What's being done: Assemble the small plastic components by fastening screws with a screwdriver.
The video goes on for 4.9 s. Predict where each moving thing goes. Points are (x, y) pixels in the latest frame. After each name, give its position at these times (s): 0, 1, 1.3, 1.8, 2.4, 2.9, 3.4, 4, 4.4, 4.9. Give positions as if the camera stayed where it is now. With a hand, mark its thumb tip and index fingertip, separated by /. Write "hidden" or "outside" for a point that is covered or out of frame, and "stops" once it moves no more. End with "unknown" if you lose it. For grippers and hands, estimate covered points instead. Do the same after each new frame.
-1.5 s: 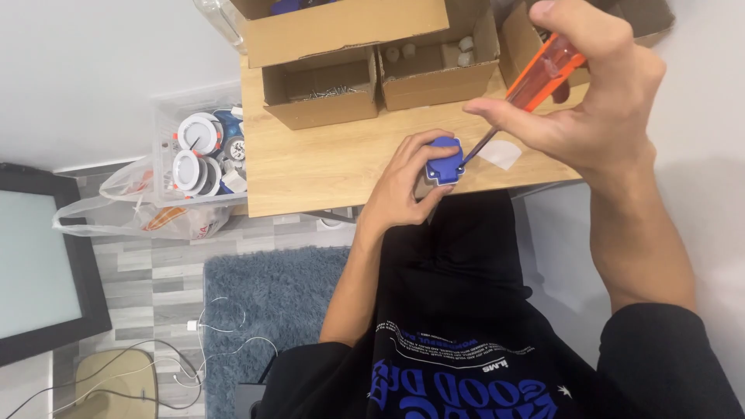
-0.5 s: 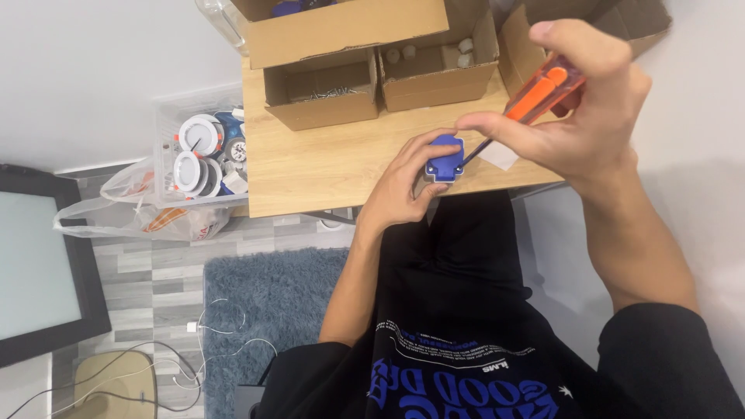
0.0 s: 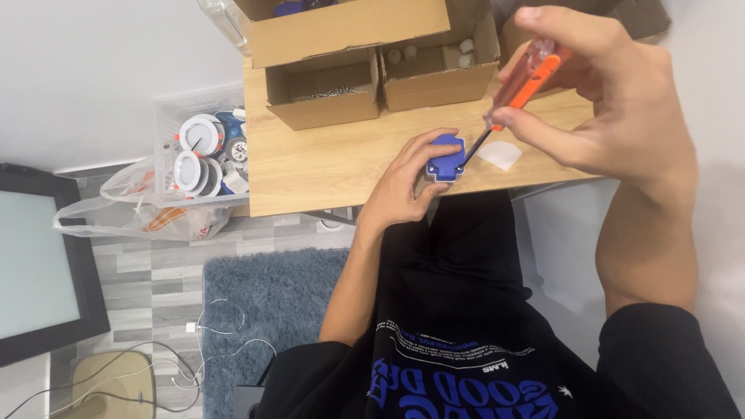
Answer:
orange-handled screwdriver: (513, 95) (514, 105) (520, 105) (521, 116) (525, 115) (514, 134) (511, 111) (499, 75) (401, 82) (403, 82)
blue-lidded socket with white housing: (446, 158) (447, 159) (447, 160) (445, 161) (446, 162) (447, 162) (447, 164) (454, 175) (456, 182) (450, 172)
left hand: (449, 180)/(459, 148) (449, 182)/(460, 150) (451, 183)/(461, 152) (449, 182)/(459, 152) (450, 184)/(460, 153) (450, 182)/(461, 151) (460, 188)/(460, 153) (471, 204)/(467, 167) (467, 210)/(472, 177) (456, 204)/(472, 166)
right hand: (490, 111)/(526, 20) (487, 120)/(522, 34) (461, 112)/(530, 36) (533, 132)/(539, 43) (474, 108)/(551, 54) (517, 148)/(513, 89) (480, 126)/(535, 45) (528, 75)/(609, 25) (411, 90)/(417, 62) (406, 90)/(412, 56)

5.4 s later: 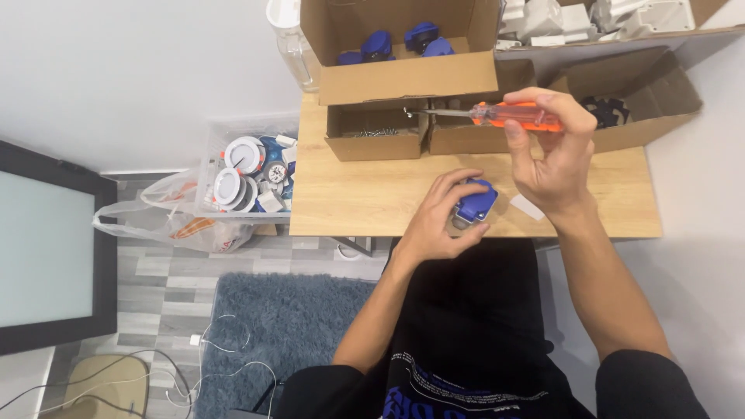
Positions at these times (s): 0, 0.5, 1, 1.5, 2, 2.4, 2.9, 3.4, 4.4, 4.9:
orange-handled screwdriver: (491, 114) (511, 116) (562, 162) (583, 191) (600, 188) (618, 184) (623, 153) (583, 152) (572, 136) (579, 137)
blue-lidded socket with white housing: (475, 203) (470, 200) (470, 200) (470, 200) (470, 200) (473, 201) (480, 214) (484, 219) stops
small metal screw: (407, 112) (412, 115) (421, 157) (443, 183) (448, 194) (477, 228) (513, 208) stops
left hand: (488, 228)/(490, 188) (455, 193)/(446, 166) (412, 174)/(407, 151) (443, 188)/(446, 175) (450, 196)/(456, 188) (491, 238)/(488, 202) (486, 233)/(493, 187) (493, 237)/(497, 193) stops
right hand: (506, 118)/(539, 95) (529, 119)/(568, 102) (616, 160)/(663, 152) (646, 194)/(692, 178) (665, 184)/(710, 166) (656, 163)/(738, 120) (658, 117)/(721, 79) (601, 139)/(638, 82) (581, 134)/(606, 66) (547, 125)/(604, 82)

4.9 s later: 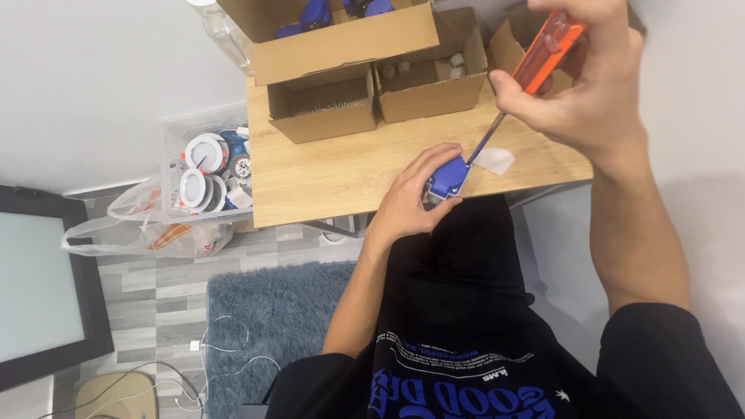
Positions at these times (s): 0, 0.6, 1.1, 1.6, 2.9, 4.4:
orange-handled screwdriver: (526, 77) (523, 96) (530, 95) (525, 94) (520, 88) (519, 100)
right hand: (494, 69)/(542, 11) (536, 110)/(542, 26) (478, 93)/(542, 30) (524, 113)/(539, 25) (491, 116)/(532, 25) (460, 116)/(517, 48)

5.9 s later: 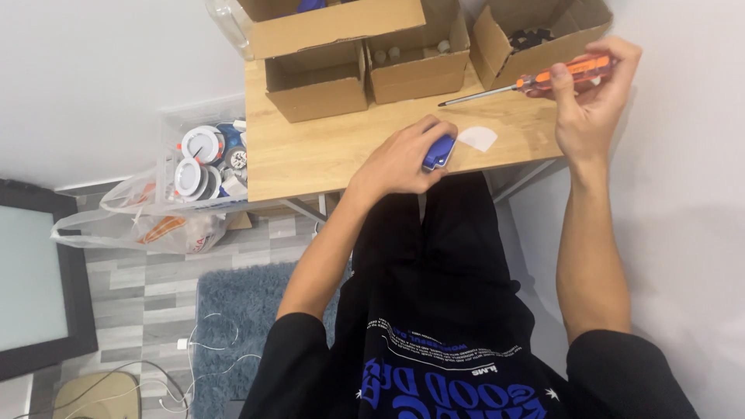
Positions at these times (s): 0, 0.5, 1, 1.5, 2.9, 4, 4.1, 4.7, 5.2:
orange-handled screwdriver: (536, 83) (486, 102) (481, 97) (456, 129) stops
blue-lidded socket with white housing: (438, 152) (434, 133) (434, 131) (462, 191) (434, 225) (420, 228) (419, 228) (404, 233) (411, 238)
left hand: (441, 169)/(453, 139) (445, 163)/(451, 101) (452, 152)/(446, 105) (456, 216)/(476, 181) (433, 246)/(428, 203) (421, 248)/(412, 209) (420, 247)/(412, 209) (403, 246)/(395, 211) (413, 260)/(400, 214)
right hand: (557, 62)/(589, 51) (499, 109)/(519, 91) (503, 101)/(523, 89) (490, 178)/(470, 153) (465, 241)/(453, 196) (458, 231)/(437, 202) (449, 231)/(433, 210) (420, 252)/(419, 222) (439, 241)/(426, 214)

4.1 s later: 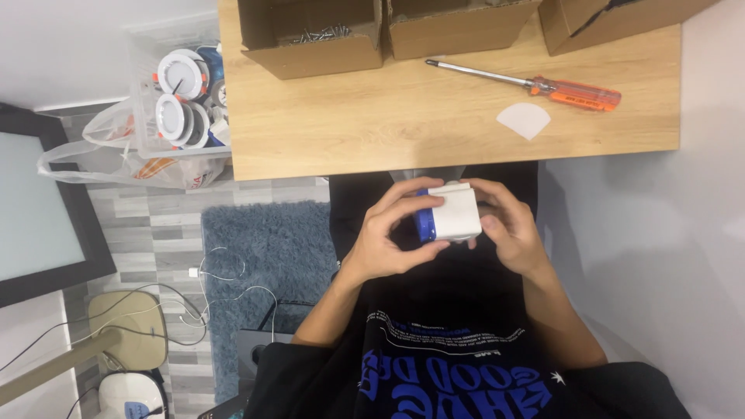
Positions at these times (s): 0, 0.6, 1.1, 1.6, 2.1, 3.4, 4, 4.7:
blue-lidded socket with white housing: (448, 214) (429, 219) (436, 224) (435, 223) (432, 221) (214, 105) hidden hidden
left hand: (449, 245)/(444, 197) (426, 238)/(419, 188) (438, 257)/(427, 200) (436, 248)/(424, 192) (436, 254)/(417, 186) (223, 101)/(208, 101) outside outside
right hand: (485, 219)/(465, 184) (444, 241)/(449, 210) (470, 229)/(456, 187) (458, 247)/(462, 200) (451, 246)/(455, 194) unknown

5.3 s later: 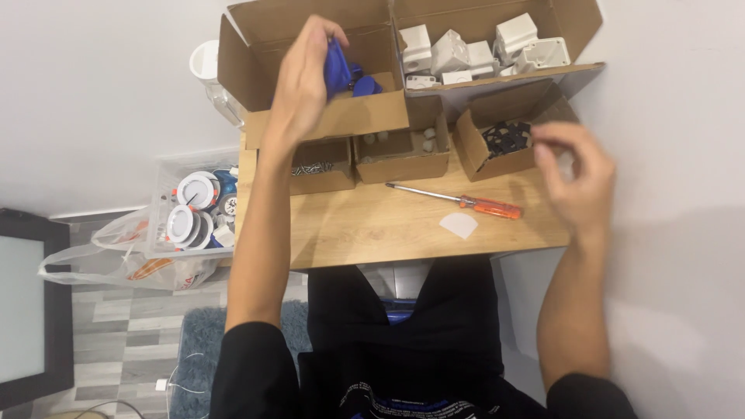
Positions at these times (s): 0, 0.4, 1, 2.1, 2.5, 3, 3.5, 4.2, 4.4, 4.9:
blue socket cover with black core: (335, 68) (398, 208) (412, 232) (410, 241) (406, 234) (406, 232) (409, 238) stops
black square gasket: hidden hidden hidden (548, 124) (456, 219) (418, 234) (408, 232) (410, 236) stops
left hand: (320, 32)/(345, 55) (405, 219)/(405, 194) (427, 257)/(410, 236) (426, 270)/(397, 239) (411, 254)/(396, 232) (404, 245)/(407, 244) (401, 244)/(405, 241) (400, 244)/(406, 244) stops
right hand: (541, 146)/(536, 138) (497, 132)/(511, 122) (530, 137)/(534, 123) (566, 128)/(567, 122) (475, 230)/(480, 220) (433, 246)/(433, 237) (423, 235)/(423, 235) (423, 236)/(422, 238) (424, 238)/(424, 237) (427, 242)/(425, 246)

